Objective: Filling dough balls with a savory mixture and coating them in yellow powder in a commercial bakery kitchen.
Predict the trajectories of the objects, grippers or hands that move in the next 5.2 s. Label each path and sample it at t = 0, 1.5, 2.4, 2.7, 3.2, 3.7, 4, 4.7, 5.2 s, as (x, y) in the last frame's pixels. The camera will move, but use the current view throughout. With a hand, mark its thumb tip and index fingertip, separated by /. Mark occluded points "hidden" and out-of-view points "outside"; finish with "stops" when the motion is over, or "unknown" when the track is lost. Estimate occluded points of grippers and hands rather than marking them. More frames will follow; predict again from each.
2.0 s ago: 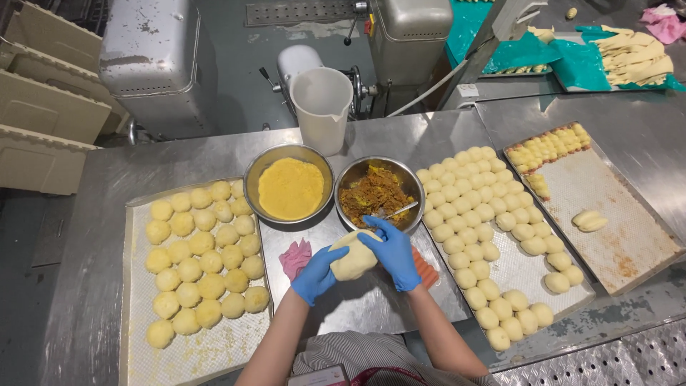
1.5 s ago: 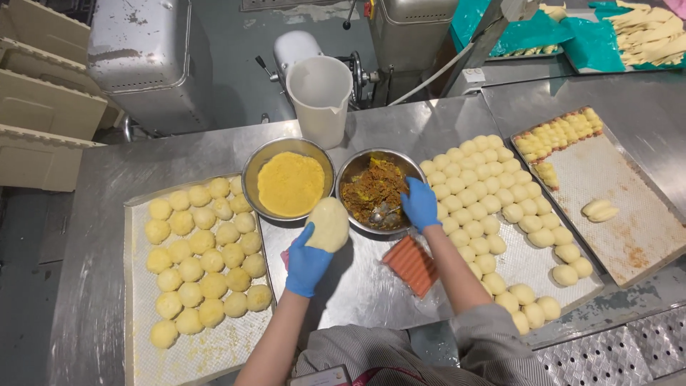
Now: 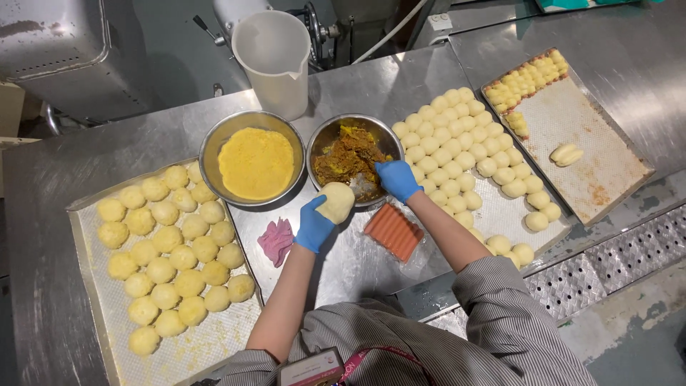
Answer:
pale dough ball: (336, 202) (325, 211) (298, 192) (311, 207) (310, 208) (306, 206) (307, 207) (308, 203) (322, 169)
metal spoon: (368, 184) (363, 185) (354, 186) (343, 179) (345, 179) (342, 182) (344, 183) (356, 182) (329, 170)
left hand: (322, 196)/(339, 186) (313, 207)/(323, 199) (278, 185)/(296, 174) (291, 198)/(309, 189) (291, 201)/(306, 193) (286, 199)/(304, 190) (287, 201)/(303, 192) (290, 198)/(304, 190) (300, 164)/(314, 151)
right hand: (381, 171)/(380, 169) (379, 191)/(376, 188) (368, 187)/(364, 180) (351, 194)/(343, 186) (356, 180)/(355, 180) (344, 196)/(344, 194) (352, 195)/(354, 196) (368, 186)/(367, 184) (351, 193)/(347, 179)

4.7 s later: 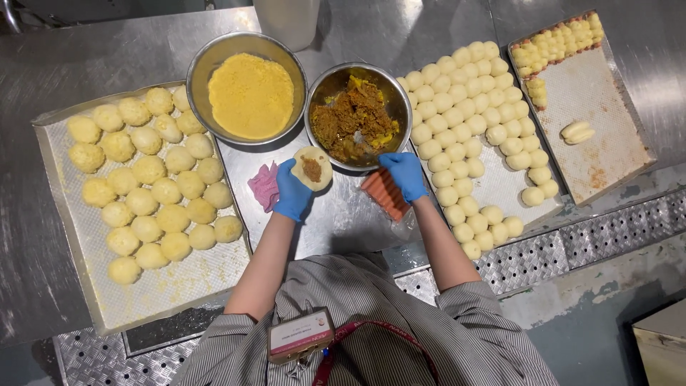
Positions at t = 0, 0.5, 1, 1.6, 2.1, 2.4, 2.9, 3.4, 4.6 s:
pale dough ball: (312, 168) (333, 135) (327, 142) (322, 179) (323, 187) (324, 193) (328, 198) (323, 211) (333, 193)
metal spoon: (369, 154) (346, 141) (372, 141) (380, 168) stops
left hand: (294, 161)/(309, 153) (310, 127)/(327, 113) (313, 133)/(322, 116) (324, 180)/(322, 149) (322, 181)/(322, 164) (322, 186)/(323, 165) (326, 194)/(325, 164) (325, 198)/(335, 186) (328, 181)/(330, 176)
right hand: (380, 160)/(379, 156) (363, 168)/(362, 153) (382, 158)/(383, 147) (348, 188)/(347, 176) (341, 183)/(340, 172) (340, 186)/(338, 171) (337, 196)/(335, 177) (335, 205)/(332, 189) (336, 199)/(331, 188)

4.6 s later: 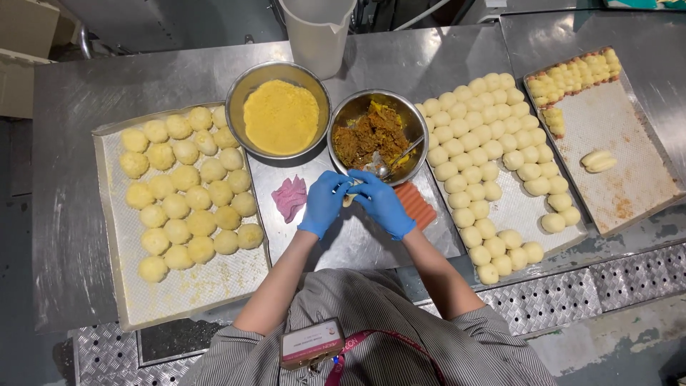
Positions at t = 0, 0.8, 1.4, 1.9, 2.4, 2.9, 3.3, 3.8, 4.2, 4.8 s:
pale dough ball: (349, 193) (353, 190) (341, 193) (336, 203) (330, 209) (325, 188) (330, 188) (322, 172) (317, 170) (306, 184)
left hand: (345, 184)/(347, 179) (346, 197)/(348, 175) (339, 196)/(334, 168) (324, 178)/(343, 183) (334, 188)/(344, 189) (310, 170)/(330, 173) (316, 171)/(333, 167) (301, 166)/(313, 155) (305, 168)/(311, 155) (283, 180)/(300, 162)
right hand: (352, 198)/(348, 187) (355, 191)/(357, 185) (344, 195)/(341, 181) (333, 204)/(326, 189) (334, 216)/(319, 202) (324, 203)/(311, 188) (328, 190)/(325, 178) (323, 208)/(326, 173) (320, 226)/(313, 202) (332, 205)/(316, 197)

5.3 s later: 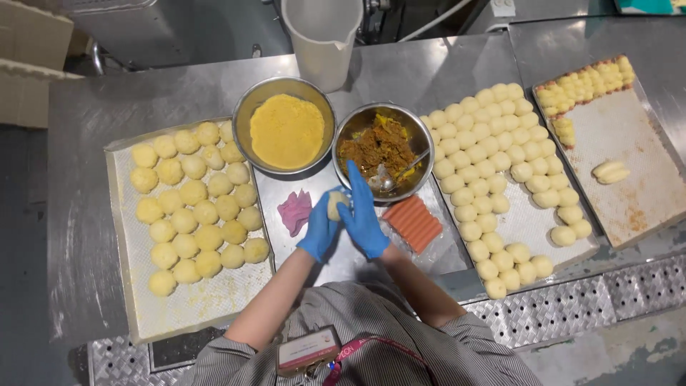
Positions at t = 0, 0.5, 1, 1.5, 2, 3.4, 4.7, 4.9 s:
pale dough ball: (337, 205) (309, 171) (283, 139) stops
pale dough ball: (546, 199) (546, 199) (546, 199) (547, 207) (368, 218) (343, 234) stops
left hand: (321, 192)/(334, 184) (317, 153)/(297, 133) (345, 212)/(344, 200) (348, 216)/(345, 197) (365, 222)/(363, 210) (333, 244)/(338, 217) (342, 269)/(339, 242) (340, 277)/(338, 249)
right hand: (336, 206)/(351, 169) (459, 236)/(453, 239) (555, 207)/(554, 207) (559, 196)/(568, 202) (373, 220)/(379, 210) (358, 244)/(340, 218) (344, 267)/(342, 245) (353, 265)/(346, 248)

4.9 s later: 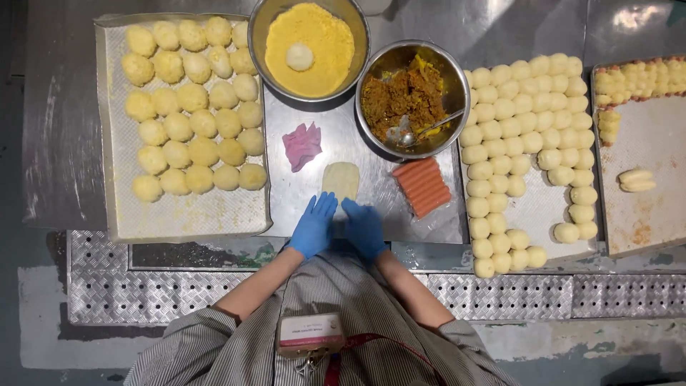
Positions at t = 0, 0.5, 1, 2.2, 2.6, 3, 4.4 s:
pale dough ball: (341, 183) (341, 185) (338, 185) (343, 190) (354, 145) (395, 161) (337, 134)
left hand: (330, 229)/(334, 201) (336, 201)/(335, 173) (334, 200)/(333, 170) (340, 180)/(338, 172) (321, 130)/(348, 131) (399, 171)/(412, 115) (332, 138)/(336, 120)
right hand: (346, 221)/(342, 202) (336, 202)/(337, 174) (343, 198)/(344, 171) (346, 191)/(353, 170) (347, 179)/(356, 154) (414, 129)/(408, 129) (444, 110)/(451, 93)

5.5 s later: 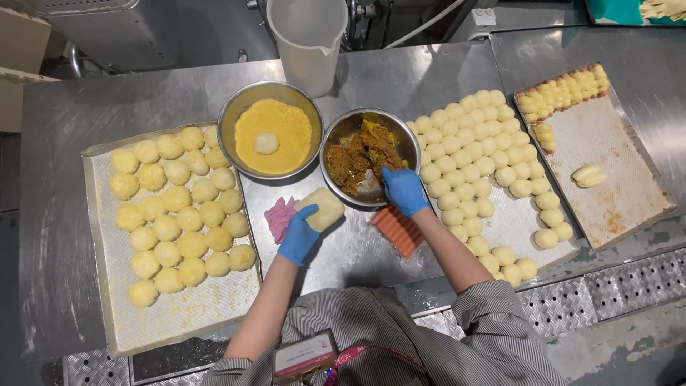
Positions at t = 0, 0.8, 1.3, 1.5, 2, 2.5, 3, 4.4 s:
metal spoon: (375, 182) (376, 183) (376, 186) (380, 165) (366, 154) (388, 181) (397, 182) (397, 182)
pale dough ball: (320, 209) (344, 208) (326, 197) (347, 166) (358, 154) (342, 163) (336, 185) (336, 235)
left hand: (314, 207)/(322, 198) (336, 207)/(350, 199) (314, 187)/(325, 183) (327, 146)/(350, 146) (332, 139)/(357, 133) (350, 169)/(345, 146) (342, 188)/(335, 169) (344, 222)/(353, 219)
right hand: (389, 175)/(386, 170) (381, 194)/(379, 191) (392, 189)/(388, 190) (393, 177)/(389, 169) (385, 183)/(383, 165) (404, 180)/(407, 177) (364, 196)/(362, 187) (344, 230)/(336, 222)

